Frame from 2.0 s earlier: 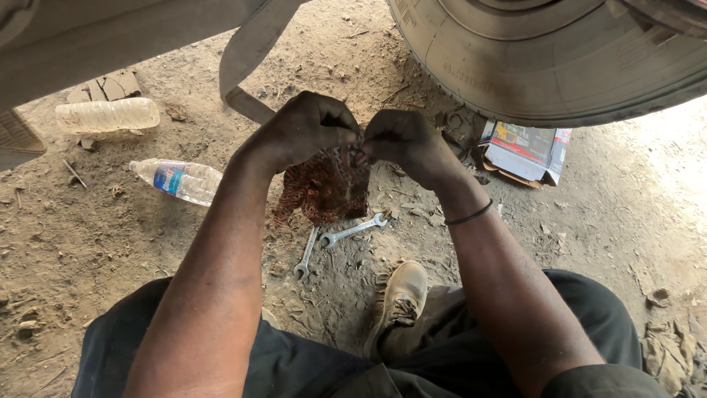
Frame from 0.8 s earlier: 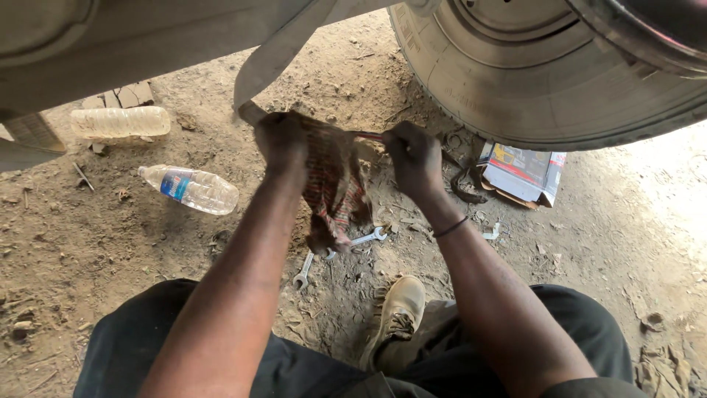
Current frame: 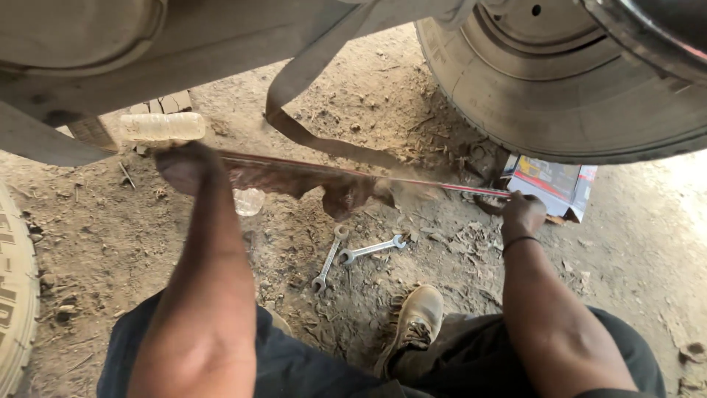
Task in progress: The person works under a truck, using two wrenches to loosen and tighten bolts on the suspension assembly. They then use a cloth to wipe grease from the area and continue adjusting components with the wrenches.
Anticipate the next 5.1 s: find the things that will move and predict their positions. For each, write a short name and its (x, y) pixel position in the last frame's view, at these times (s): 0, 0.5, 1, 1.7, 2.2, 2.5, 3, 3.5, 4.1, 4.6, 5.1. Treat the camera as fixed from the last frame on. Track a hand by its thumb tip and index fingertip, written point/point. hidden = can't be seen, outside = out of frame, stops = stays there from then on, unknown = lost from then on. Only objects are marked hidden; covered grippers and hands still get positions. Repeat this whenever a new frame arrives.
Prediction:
patterned cloth rag: (298, 180) (330, 236) (338, 242) (351, 244) (308, 201) (294, 196) (259, 246) hidden hidden hidden hidden
red and white patterned cloth strip: (458, 188) (376, 184) (385, 136) (392, 169) (396, 188) (438, 195) (400, 194) (506, 154) (412, 210) (570, 97) hidden
left hand: (179, 144)/(179, 153) (312, 189)/(318, 179) (339, 215)/(334, 212) (347, 208)/(349, 202) (267, 172)/(262, 185) (217, 168)/(212, 176) (335, 170)/(329, 153) (316, 180)/(310, 186) (440, 178)/(439, 136) (541, 80)/(518, 66) unknown
right hand: (516, 190)/(514, 197) (412, 155)/(403, 160) (460, 128)/(455, 130) (370, 212)/(375, 219) (436, 196)/(436, 209) (491, 208)/(488, 214) (423, 189)/(418, 196) (580, 113)/(578, 122) (430, 187)/(420, 169) (544, 118)/(536, 61) unknown

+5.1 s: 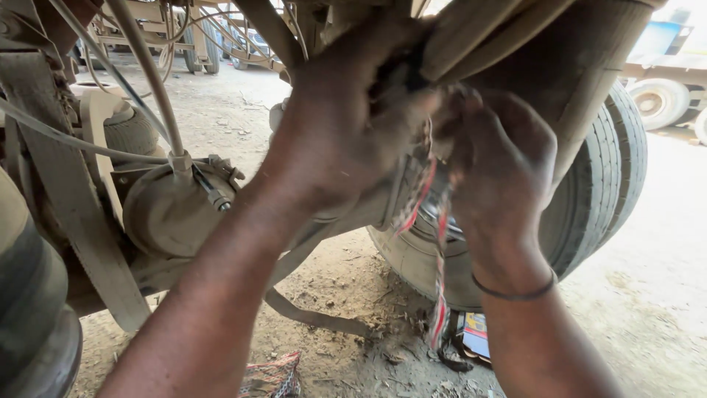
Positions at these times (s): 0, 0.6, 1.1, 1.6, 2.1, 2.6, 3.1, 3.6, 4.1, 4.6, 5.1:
red and white patterned cloth strip: (433, 166) (414, 175) (427, 109) (394, 190) (378, 217) (410, 90) (407, 91) (417, 67) (419, 66) (417, 71) (411, 59)
left hand: (442, 94)/(424, 36) (389, 55)/(418, 55) (386, 28)/(385, 59) (400, 104)/(392, 77) (417, 89)/(405, 47) (414, 126)/(417, 82) (390, 117)/(390, 77) (369, 67)/(367, 70) (370, 93)/(381, 88) (376, 108)/(377, 105) (367, 96)/(364, 67)
right hand: (468, 106)/(452, 109) (433, 93)/(421, 81) (439, 156)/(430, 141) (334, 53)/(356, 117) outside/(459, 43) (432, 123)/(440, 63) (428, 143)/(437, 161) (474, 198)/(458, 183) (447, 210)/(431, 186) (437, 201)/(420, 179) (432, 199)/(413, 177)

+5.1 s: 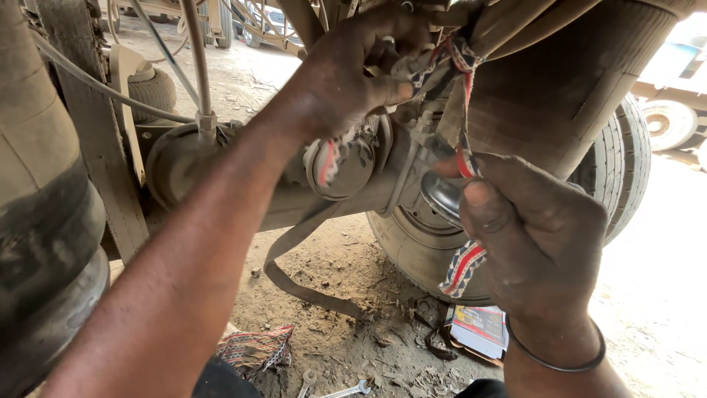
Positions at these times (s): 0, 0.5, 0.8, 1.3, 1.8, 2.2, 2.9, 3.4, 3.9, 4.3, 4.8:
red and white patterned cloth strip: (463, 57) (454, 39) (457, 42) (453, 53) (446, 68) (443, 54) (454, 68) (448, 71) (439, 64) (451, 70) (444, 67)
left hand: (408, 88)/(410, 60) (405, 61)/(408, 30) (425, 15)/(405, 37) (405, 53)/(391, 58) (388, 44)/(392, 42) (387, 19)/(373, 19) (376, 76)/(391, 87) (418, 95)/(427, 118) unknown
right hand: (472, 188)/(451, 167) (470, 181)/(451, 162) (468, 176)/(450, 162) (472, 171)/(453, 157) (460, 191)/(438, 176) (462, 194)/(442, 175) (468, 198)/(447, 180) (467, 202)/(447, 182) (460, 198)/(439, 179) (461, 202)/(449, 177) (439, 194)/(436, 166)

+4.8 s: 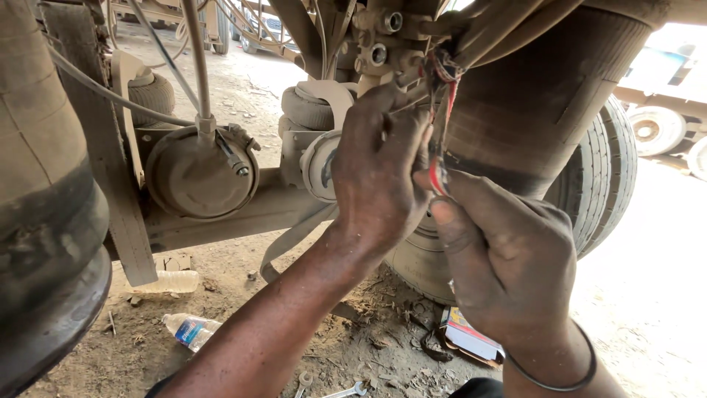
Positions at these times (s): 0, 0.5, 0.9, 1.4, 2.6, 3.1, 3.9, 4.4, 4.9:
red and white patterned cloth strip: (444, 72) (447, 60) (455, 64) (431, 72) (412, 75) (424, 70) (433, 81) (419, 35) (422, 46)
left hand: (421, 130)/(420, 118) (430, 110)/(423, 116) (429, 65)/(416, 88) (408, 58)/(391, 83) (401, 122)/(399, 121) (419, 132)/(415, 131) (430, 145)/(433, 121) (354, 31)/(346, 51) (353, 131)/(355, 122)
right hand: (439, 198)/(436, 171) (420, 83)/(415, 100) (520, 74)/(509, 75) (421, 105)/(413, 104) (453, 123)/(447, 116) (441, 105)/(440, 92) (502, 101)/(493, 105) (547, 22)/(544, 30) (483, 161)/(474, 158)

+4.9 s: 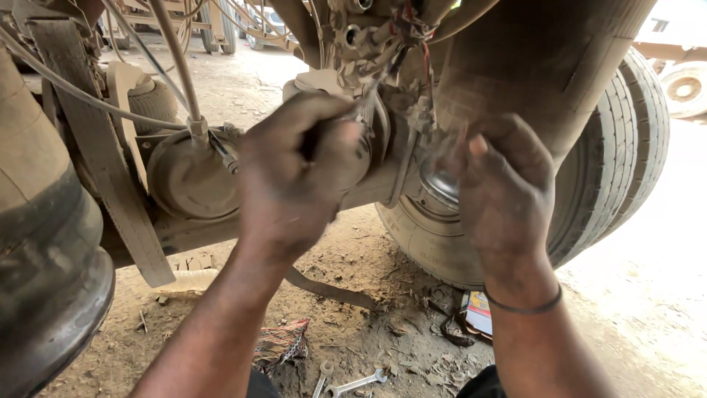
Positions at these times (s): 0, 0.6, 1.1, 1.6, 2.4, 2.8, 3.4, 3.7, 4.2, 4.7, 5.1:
red and white patterned cloth strip: (411, 31) (413, 44) (414, 71) stops
silver open-ended wrench: (320, 385) (320, 385) (320, 385) (320, 385) (320, 385) (320, 385) (320, 385) (320, 385) (320, 385) (320, 385) (311, 374)
silver open-ended wrench: (357, 384) (357, 384) (357, 384) (357, 384) (357, 384) (357, 384) (357, 384) (357, 384) (357, 384) (344, 382) (340, 374)
left hand: (339, 125)/(340, 115) (302, 158)/(301, 150) (336, 209)/(347, 211) (324, 185)/(295, 149) (306, 55)/(290, 51) (346, 77)/(331, 49) (345, 183)/(323, 161) (344, 261)/(345, 248) (318, 334)/(312, 327) (294, 394)/(290, 396) outside
right hand: (476, 145)/(467, 142) (373, 180)/(377, 156) (340, 240)/(346, 212) (377, 308)/(374, 295) (394, 298)/(396, 288) (398, 291)/(401, 279) (404, 314)/(405, 301) (384, 308)/(389, 302) (353, 385)/(354, 386) (350, 394)/(349, 397) (349, 391)/(349, 391)

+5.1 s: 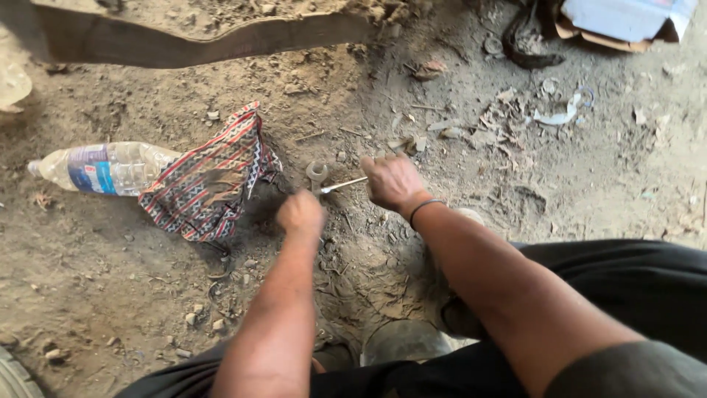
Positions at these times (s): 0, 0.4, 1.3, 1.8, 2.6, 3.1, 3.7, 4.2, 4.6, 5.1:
silver open-ended wrench: (316, 188) (331, 187) hidden hidden hidden hidden hidden hidden hidden hidden
silver open-ended wrench: (359, 180) (346, 150) (366, 146) (409, 296) (411, 287) (414, 293) (419, 292) (418, 294) (412, 287) (423, 278)
left hand: (311, 203)/(310, 205) (316, 210)/(317, 207) (295, 166)/(263, 95) unknown
right hand: (377, 177)/(376, 175) (353, 164)/(360, 159) (378, 123)/(379, 119) (400, 171)/(398, 162) (406, 186)/(407, 186) (408, 194)/(408, 192) (408, 190)/(411, 194) (407, 192)/(410, 196) (405, 186)/(407, 191) (410, 177)/(414, 184)

